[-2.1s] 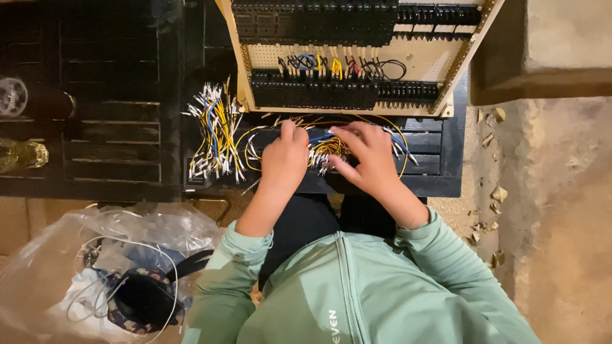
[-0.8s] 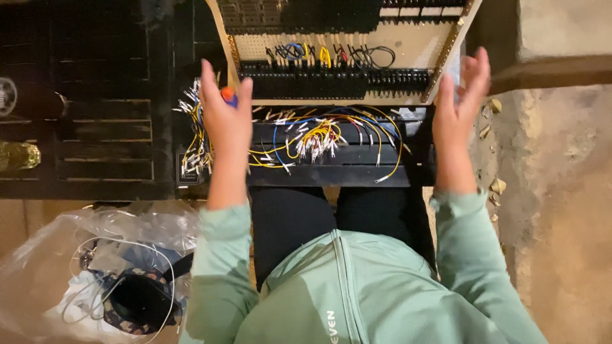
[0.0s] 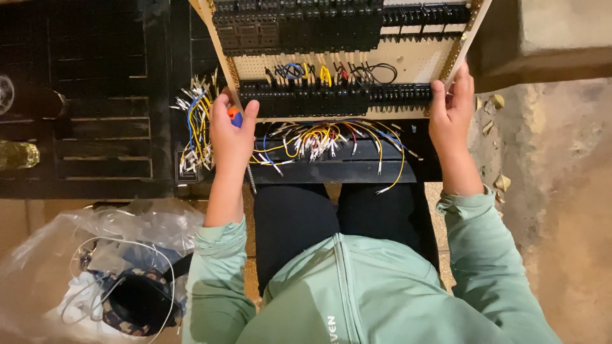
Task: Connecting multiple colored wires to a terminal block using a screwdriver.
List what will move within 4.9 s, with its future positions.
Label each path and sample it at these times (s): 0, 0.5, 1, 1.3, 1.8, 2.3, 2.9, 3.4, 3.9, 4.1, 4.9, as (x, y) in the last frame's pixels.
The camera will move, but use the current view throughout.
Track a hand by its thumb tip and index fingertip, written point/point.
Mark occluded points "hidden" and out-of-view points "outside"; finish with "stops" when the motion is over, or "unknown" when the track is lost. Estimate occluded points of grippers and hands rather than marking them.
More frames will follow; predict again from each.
orange and blue screwdriver: (237, 122) (315, 152) (306, 148) (295, 163) (267, 185) (233, 117) (237, 126) (237, 79) (239, 73) stops
short yellow wire: hidden hidden (374, 131) (355, 156) (284, 146) (254, 90) (258, 86) (258, 74) stops
bunch of colored wires with white tips: (319, 140) (328, 136) (326, 133) (297, 138) stops
left hand: (254, 103)/(230, 93) (329, 149)/(321, 130) (319, 142)/(313, 132) (322, 154)/(312, 132) (282, 145)/(294, 147) (251, 97)/(252, 97) (256, 84)/(256, 81) (259, 69)/(257, 67) (254, 62)/(253, 69) (253, 61)/(252, 69) (251, 58)/(253, 64)
right hand: (439, 82)/(459, 54) (342, 149)/(348, 140) (388, 136)/(390, 133) (378, 147)/(382, 140) (297, 132)/(298, 128) (255, 84)/(255, 68) (256, 92)/(267, 39) (258, 80)/(256, 74) (265, 83)/(264, 79) stops

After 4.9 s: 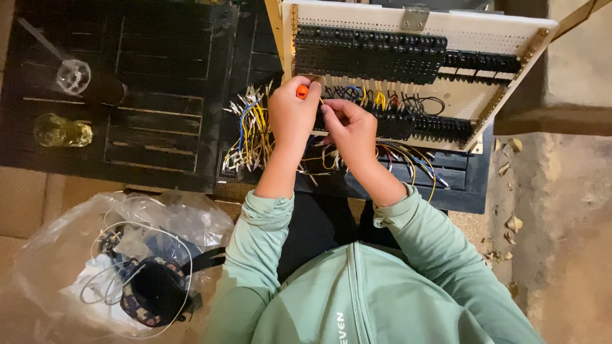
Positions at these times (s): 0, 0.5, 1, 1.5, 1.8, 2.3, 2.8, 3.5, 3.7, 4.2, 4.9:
orange and blue screwdriver: (302, 93) (304, 92) (300, 91) (287, 116) (293, 111) (307, 102) (325, 97) (309, 102) stops
left hand: (316, 85)/(315, 89) (317, 83)/(316, 88) (316, 83)/(310, 83) (292, 96)/(281, 70) (288, 111)/(280, 113) (315, 113)/(311, 114) (317, 123)/(327, 96) (309, 120)/(303, 107) (309, 127)/(302, 103) (318, 125)/(319, 101) (310, 114)/(312, 100)

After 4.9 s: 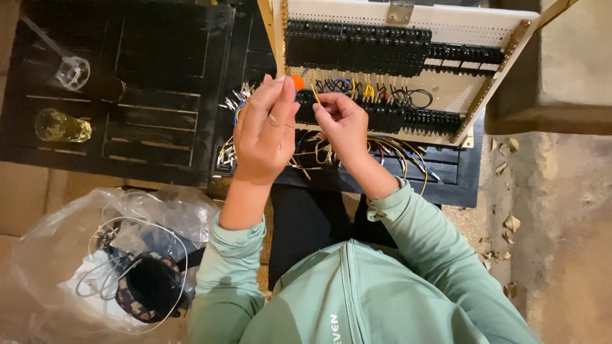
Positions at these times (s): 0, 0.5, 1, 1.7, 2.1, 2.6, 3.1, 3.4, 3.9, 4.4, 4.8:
orange and blue screwdriver: (295, 84) hidden hidden (281, 94) (285, 92) (289, 91) (293, 91) (297, 92) (295, 92) (298, 91) (285, 95)
short yellow wire: (317, 95) (316, 94) (314, 93) (308, 76) (310, 79) (309, 76) (312, 79) (312, 83) stops
left hand: (296, 99)/(296, 83) (326, 99)/(343, 101) (313, 104)/(313, 83) (295, 81)/(303, 59) (300, 79)/(303, 67) (311, 83)/(308, 76) (309, 88)/(312, 76) (308, 88)/(313, 79) (311, 89)/(314, 79) (311, 89)/(316, 83) (295, 96)/(299, 63)
right hand: (317, 107)/(318, 98) (320, 112)/(322, 105) (317, 97)/(319, 59) (316, 80)/(318, 81) (319, 77)/(322, 78) (313, 77)/(317, 72) (315, 82)/(317, 73) (318, 86)/(321, 78) stops

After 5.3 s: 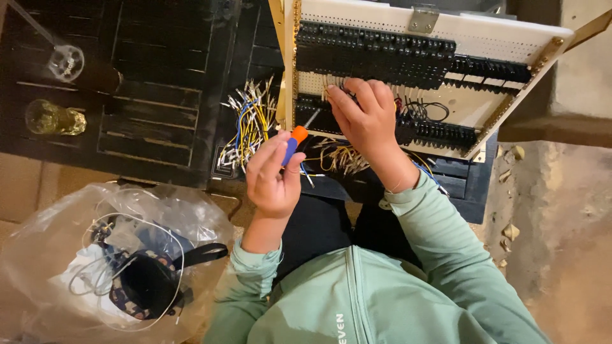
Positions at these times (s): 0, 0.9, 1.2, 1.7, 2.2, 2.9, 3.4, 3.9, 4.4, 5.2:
orange and blue screwdriver: (295, 139) (315, 130) (317, 125) (313, 134) (313, 134) (317, 137) (320, 136) (324, 143) (306, 203) (357, 172)
left hand: (302, 151)/(284, 142) (318, 152)/(313, 120) (321, 150)/(318, 116) (312, 150)/(306, 110) (319, 146)/(316, 138) (330, 142)/(307, 116) (325, 138)/(321, 113) (321, 149)/(327, 132) (310, 193)/(301, 188) (361, 172)/(357, 169)
right hand: (331, 94)/(330, 88) (340, 94)/(322, 89) (335, 95)/(321, 90) (328, 90)/(324, 91) (333, 94)/(325, 89) (330, 92)/(323, 92) (331, 95)/(322, 91) (335, 105)/(325, 98) (405, 171)/(407, 170) (400, 175)/(406, 175)

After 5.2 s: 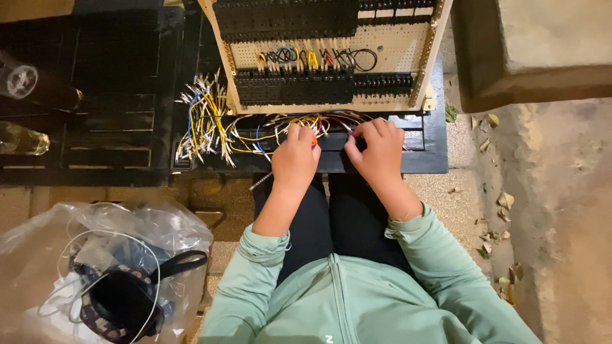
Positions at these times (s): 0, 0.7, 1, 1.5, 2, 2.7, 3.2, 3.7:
orange and blue screwdriver: (310, 143) (304, 154) (261, 144) (238, 111) (229, 86) (232, 67) (234, 62) (234, 59)
short red wire: (346, 127) (345, 126) (299, 150) (276, 120) (271, 104) (260, 88) stops
left hand: (315, 144)/(308, 139) (328, 141)/(319, 134) (283, 128)/(284, 119) (265, 96)/(259, 91) (257, 68)/(254, 69) (244, 54)/(240, 56) (243, 52)/(241, 56) (242, 51)/(242, 63)
right hand: (353, 140)/(357, 137) (360, 135)/(365, 138) (315, 159)/(318, 156) (286, 143)/(289, 136) (280, 135)/(282, 128) (266, 122)/(269, 111) (263, 123)/(266, 113) (264, 120)/(264, 112)

